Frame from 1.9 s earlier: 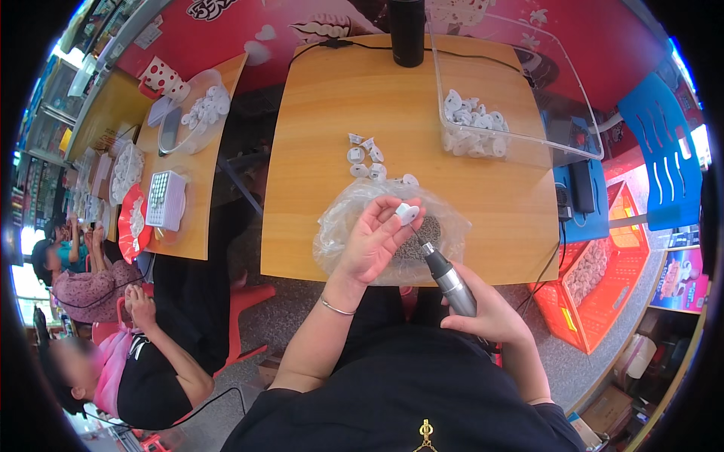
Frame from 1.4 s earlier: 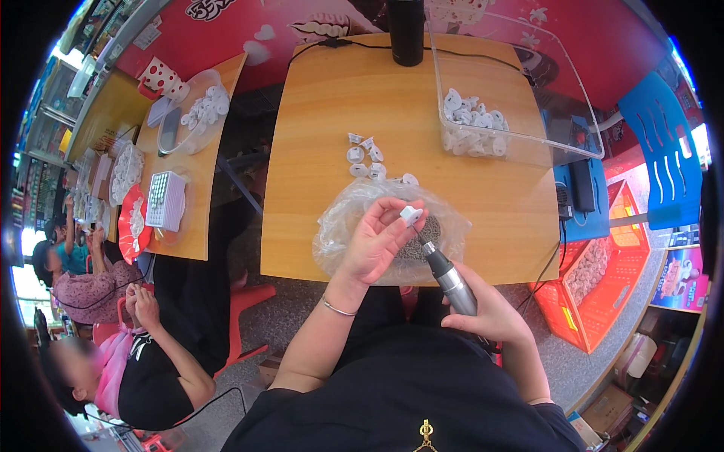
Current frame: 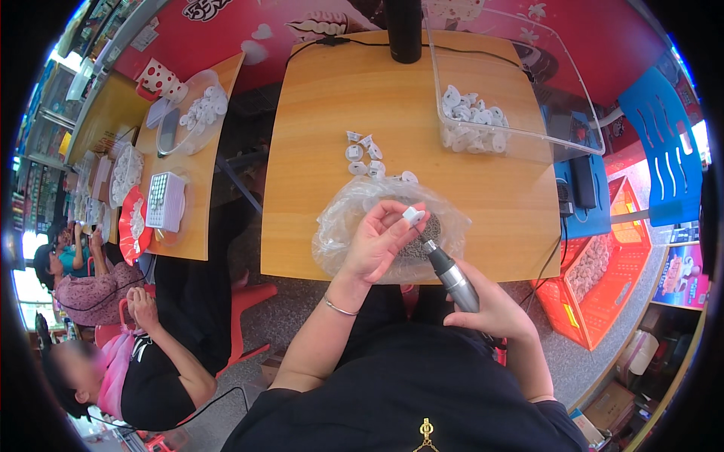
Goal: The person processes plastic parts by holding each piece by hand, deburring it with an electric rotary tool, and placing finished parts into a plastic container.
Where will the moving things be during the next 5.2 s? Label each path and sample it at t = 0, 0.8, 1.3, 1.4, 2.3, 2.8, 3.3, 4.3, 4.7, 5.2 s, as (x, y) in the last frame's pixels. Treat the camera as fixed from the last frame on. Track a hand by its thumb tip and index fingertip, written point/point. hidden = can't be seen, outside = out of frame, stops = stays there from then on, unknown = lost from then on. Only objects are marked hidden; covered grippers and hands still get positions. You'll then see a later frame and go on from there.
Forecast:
grey and black electric rotary tool: (452, 278) (471, 271) (469, 276) (468, 275) (465, 277) (458, 280) (455, 283) stops
small white plastic part: (413, 215) (456, 93) hidden hidden hidden hidden hidden hidden hidden hidden
small white plastic part: (408, 177) hidden hidden hidden hidden (380, 228) (384, 225) stops
left hand: (406, 217)/(408, 207) (452, 85)/(443, 82) (418, 173)/(408, 165) (422, 165)/(412, 162) (411, 233)/(413, 231) (405, 224)/(403, 210) (408, 221)/(405, 208) (412, 220)/(404, 202) stops
right hand: (446, 321)/(450, 257) (463, 317)/(470, 254) (462, 319)/(467, 255) (462, 317)/(468, 255) (459, 317)/(464, 256) (454, 322)/(458, 260) (451, 325)/(455, 263) unknown

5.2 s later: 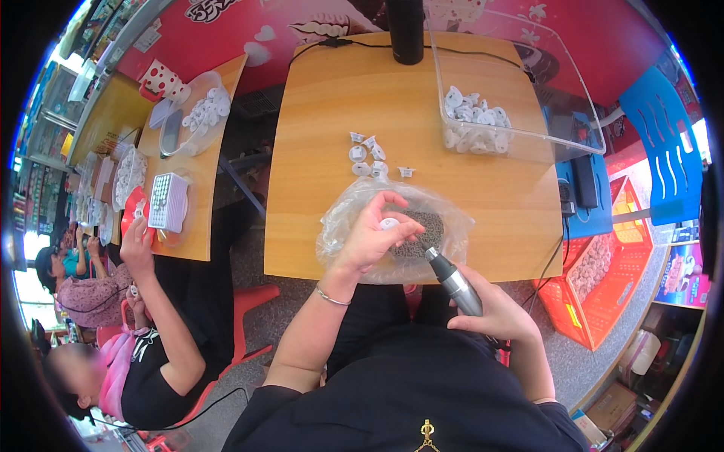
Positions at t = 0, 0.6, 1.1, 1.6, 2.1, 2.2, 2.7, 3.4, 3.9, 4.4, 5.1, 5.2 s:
small white plastic part: (389, 224) (388, 219) (399, 222) (410, 222) (413, 223) (413, 223) (412, 222) (411, 220) (413, 222) (414, 225) (406, 232) (406, 210)
left hand: (416, 220)/(406, 203) (409, 212)/(407, 196) (388, 207)/(403, 206) (399, 209)/(416, 206) (402, 208)/(418, 206) (401, 208)/(418, 205) (402, 208)/(416, 205) (405, 211)/(414, 205) (409, 215)/(417, 208) (410, 219)/(417, 213) (405, 217)/(410, 217) (411, 192)/(413, 193)

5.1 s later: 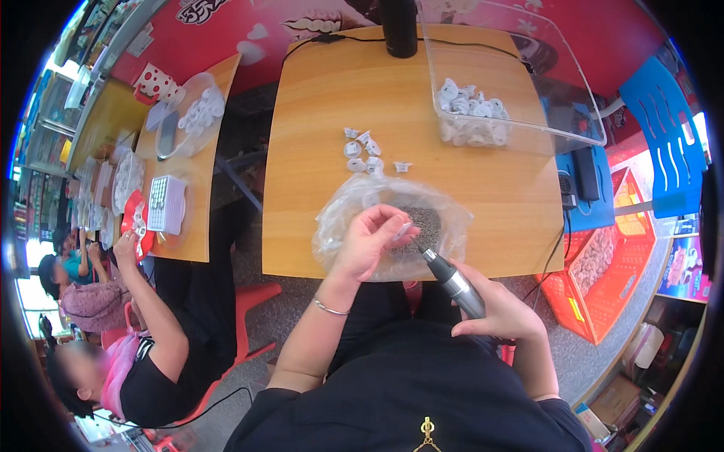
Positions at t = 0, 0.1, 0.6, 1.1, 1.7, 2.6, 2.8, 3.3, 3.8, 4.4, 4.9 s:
grey and black electric rotary tool: (454, 284) (464, 280) (480, 272) (475, 272) (472, 273) (464, 275) stops
small white plastic part: (403, 229) (401, 207) hidden hidden hidden hidden hidden hidden hidden hidden hidden
small white plastic part: (402, 167) (402, 167) (401, 159) (399, 150) (392, 181) (381, 227) (382, 226) (385, 224) (384, 221) (387, 219) (387, 213)
left hand: (401, 214)/(406, 214) (406, 189)/(408, 189) (427, 114)/(416, 110) (410, 155)/(408, 148) (422, 238)/(419, 235) (407, 219)/(407, 219) (409, 217)/(413, 214) (413, 221)/(415, 204) (412, 220)/(417, 204) (419, 222)/(422, 210) (414, 216)/(416, 198)
right hand: (453, 331)/(455, 257) (459, 329)/(463, 254) (474, 315)/(480, 254) (470, 313)/(473, 254) (466, 315)/(470, 251) (459, 320)/(463, 253) (455, 323)/(457, 254) (453, 323)/(455, 254) (452, 324)/(455, 255) (452, 321)/(457, 255) (454, 318)/(458, 254)

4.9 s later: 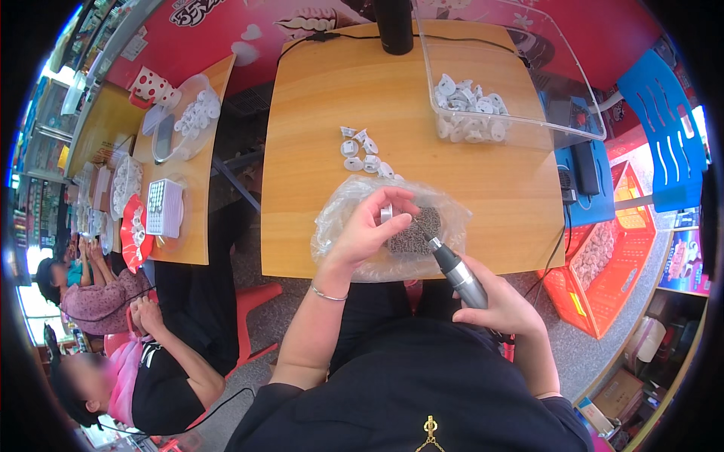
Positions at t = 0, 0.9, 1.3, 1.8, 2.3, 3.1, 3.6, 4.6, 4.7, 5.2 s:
grey and black electric rotary tool: (459, 275) (460, 281) (454, 281) (454, 278) (454, 277) (454, 275) (461, 273) (474, 268) (472, 267) (468, 270)
small white plastic part: (386, 212) (398, 217) (406, 216) (408, 217) (411, 218) (413, 219) (414, 221) hidden hidden hidden
left hand: (412, 214)/(415, 196) (387, 206)/(407, 198) (396, 204)/(412, 195) (399, 206)/(412, 199) (405, 208)/(416, 201) (409, 209)/(417, 204) (408, 211)/(418, 206) (399, 138)/(391, 127) (390, 167)/(382, 156) (394, 172)/(384, 163)

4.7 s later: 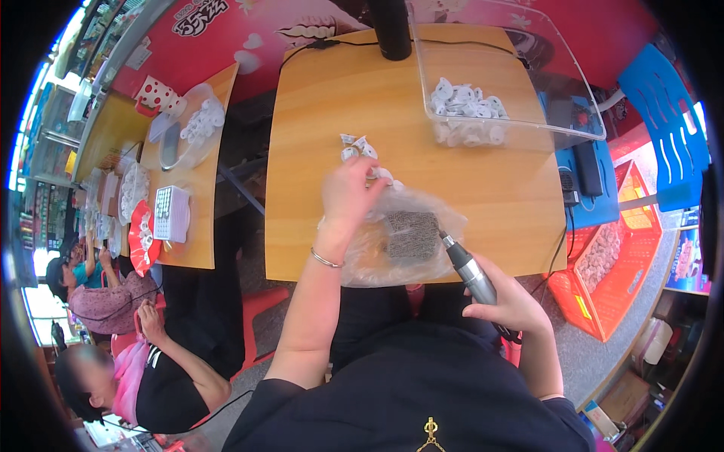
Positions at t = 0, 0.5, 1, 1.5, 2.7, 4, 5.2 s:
grey and black electric rotary tool: (469, 271) (466, 275) (467, 277) (466, 277) (455, 285) stops
small white plastic part: (384, 174) (380, 177) (395, 230) (392, 238) (377, 228) stops
left hand: (388, 173)/(380, 162) (392, 178)/(383, 170) (418, 237)/(415, 228) (416, 238)/(407, 237) (401, 222)/(411, 220) (402, 215)/(410, 227) (408, 223)/(413, 223)
right hand: (464, 314)/(469, 251) (461, 316)/(465, 254) (465, 317)/(469, 259) (462, 319)/(466, 257) (450, 329)/(454, 262) (449, 329)/(450, 258) (449, 326)/(453, 254)

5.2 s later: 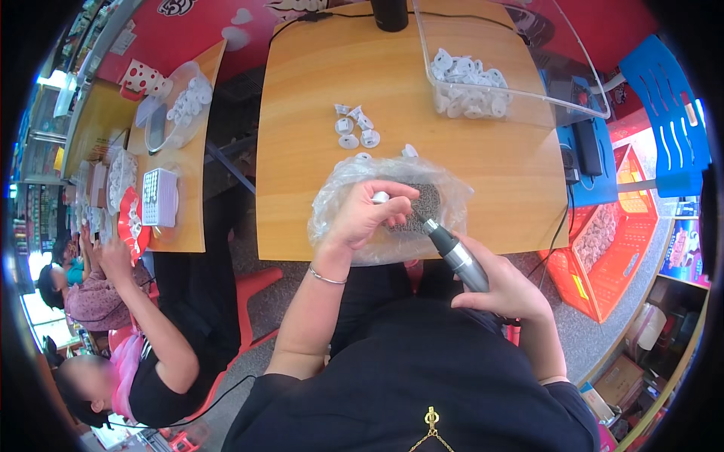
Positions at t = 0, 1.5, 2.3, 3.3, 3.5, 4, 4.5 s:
small white plastic part: (380, 198) (403, 198) (400, 195) (397, 194) (401, 192) (407, 194) (410, 193)
left hand: (409, 195)/(414, 195) (397, 195)/(404, 182) (395, 186)/(406, 179) (391, 181)/(409, 166) (395, 185)/(409, 163) (402, 192)/(412, 171) (407, 191)/(415, 171)

